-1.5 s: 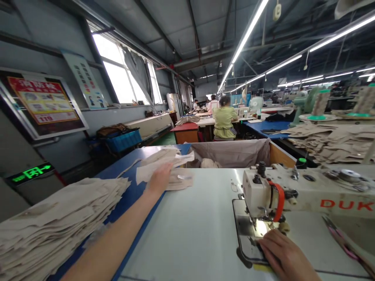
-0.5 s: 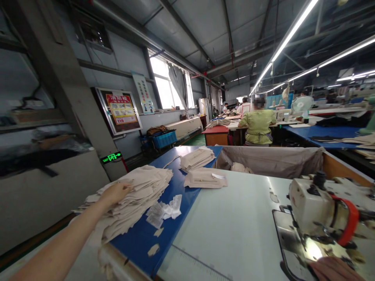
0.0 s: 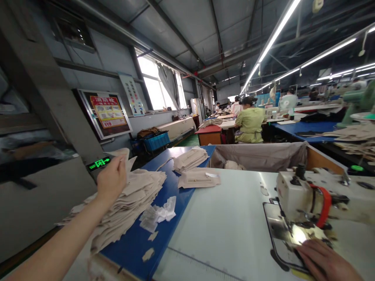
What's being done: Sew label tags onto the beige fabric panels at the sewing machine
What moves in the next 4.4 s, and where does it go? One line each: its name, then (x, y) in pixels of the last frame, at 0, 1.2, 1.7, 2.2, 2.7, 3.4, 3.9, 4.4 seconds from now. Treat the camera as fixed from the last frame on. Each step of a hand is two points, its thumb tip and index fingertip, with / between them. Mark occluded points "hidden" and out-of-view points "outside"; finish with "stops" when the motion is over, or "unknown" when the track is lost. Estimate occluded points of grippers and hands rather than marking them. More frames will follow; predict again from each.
beige zippered fabric panel: (122, 162) (233, 236) (240, 244) stops
left hand: (120, 162)/(123, 157) (266, 245)/(265, 226) (183, 208)/(185, 200) (176, 214)/(175, 208) (166, 216)/(172, 212) (171, 215)/(173, 216) (168, 213)/(169, 214) (167, 212)/(167, 208)
right hand: (299, 258)/(293, 250) (294, 278)/(288, 277) outside/(286, 277) outside/(285, 272) outside/(288, 275) stops

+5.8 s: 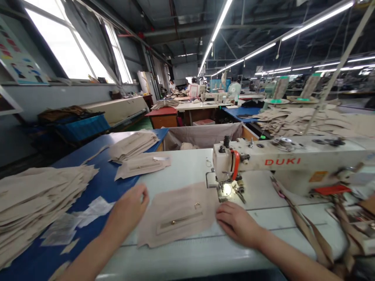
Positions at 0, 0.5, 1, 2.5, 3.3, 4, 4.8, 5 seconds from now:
beige zippered fabric panel: (179, 214) (177, 216) (177, 214) (179, 212) (180, 209) (185, 203) (184, 209) (185, 207)
white label tag: hidden (196, 195) hidden (198, 195) (198, 198) (203, 190) (201, 196) (202, 194)
left hand: (143, 194)/(145, 198) (208, 204)/(213, 209) (208, 200)/(212, 203) (211, 203)/(217, 204) (213, 206)/(219, 204) (220, 199)/(223, 193) (219, 206)/(222, 199) (220, 203)/(222, 196)
right hand: (219, 223)/(216, 225) (221, 229)/(215, 220) (222, 229)/(214, 219) (222, 228)/(217, 222) (223, 207)/(221, 206) (225, 196)/(224, 198) stops

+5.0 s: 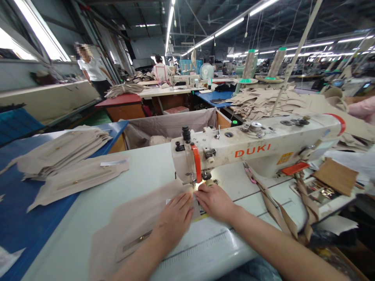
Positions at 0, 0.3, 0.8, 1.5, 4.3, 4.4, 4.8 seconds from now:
beige zippered fabric panel: (142, 231) (143, 224) (144, 219) (145, 214) (74, 183) stops
white label tag: (169, 201) (170, 197) (171, 194) (170, 189) (105, 167) stops
left hand: (191, 208)/(194, 198) (192, 204)/(195, 195) (192, 201)/(196, 192) (191, 194)/(194, 188) unknown

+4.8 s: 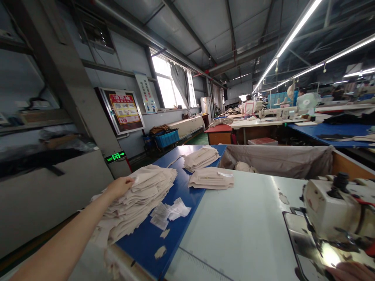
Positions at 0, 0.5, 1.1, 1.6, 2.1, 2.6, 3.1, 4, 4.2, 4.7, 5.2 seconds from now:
beige zippered fabric panel: (139, 179) (156, 155) (241, 254) (241, 241) (256, 248) (256, 248) (256, 248) (256, 248) (256, 248) (244, 243) (244, 241)
white label tag: hidden hidden hidden hidden hidden (180, 204) (177, 196) (257, 233) (258, 231) (284, 245) (284, 245)
left hand: (132, 182)/(133, 184) (166, 160)/(168, 155) outside/(291, 270) (288, 271)/(285, 244) (184, 206)/(189, 200) (181, 209)/(183, 212) (178, 197)/(177, 200) (262, 230)/(257, 226) (262, 229)/(258, 227) (285, 246)/(290, 256) (293, 254)/(300, 264)

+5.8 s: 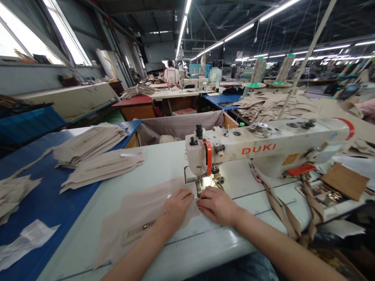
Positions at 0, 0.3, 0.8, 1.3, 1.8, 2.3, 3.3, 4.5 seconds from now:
beige zippered fabric panel: (144, 220) (143, 221) (144, 219) (145, 219) (151, 212) (155, 205) (156, 200) (98, 183)
white label tag: (172, 197) (171, 196) (172, 195) (172, 197) (177, 193) (181, 187) (180, 183) hidden
left hand: (187, 198)/(194, 199) (188, 197)/(194, 198) (188, 198)/(195, 198) (189, 202)/(196, 197) (197, 198)/(200, 191) (199, 194)/(203, 187) (199, 189)/(202, 183) (60, 196)/(77, 183)
right hand: (200, 206)/(198, 208) (200, 206)/(198, 208) (199, 207)/(198, 208) (199, 202)/(197, 201) (202, 195)/(201, 196) (204, 190)/(203, 192) (204, 191)/(206, 195) (204, 200)/(199, 202)

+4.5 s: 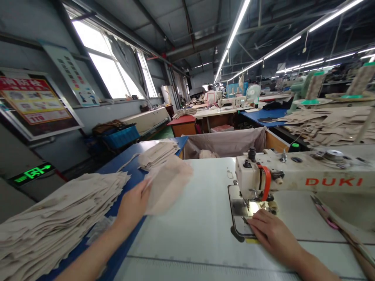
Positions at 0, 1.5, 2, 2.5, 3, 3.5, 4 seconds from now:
beige zippered fabric panel: (168, 184) (164, 174) stops
beige zippered fabric panel: hidden hidden (52, 204) (50, 172) (192, 248) (195, 238) (201, 227)

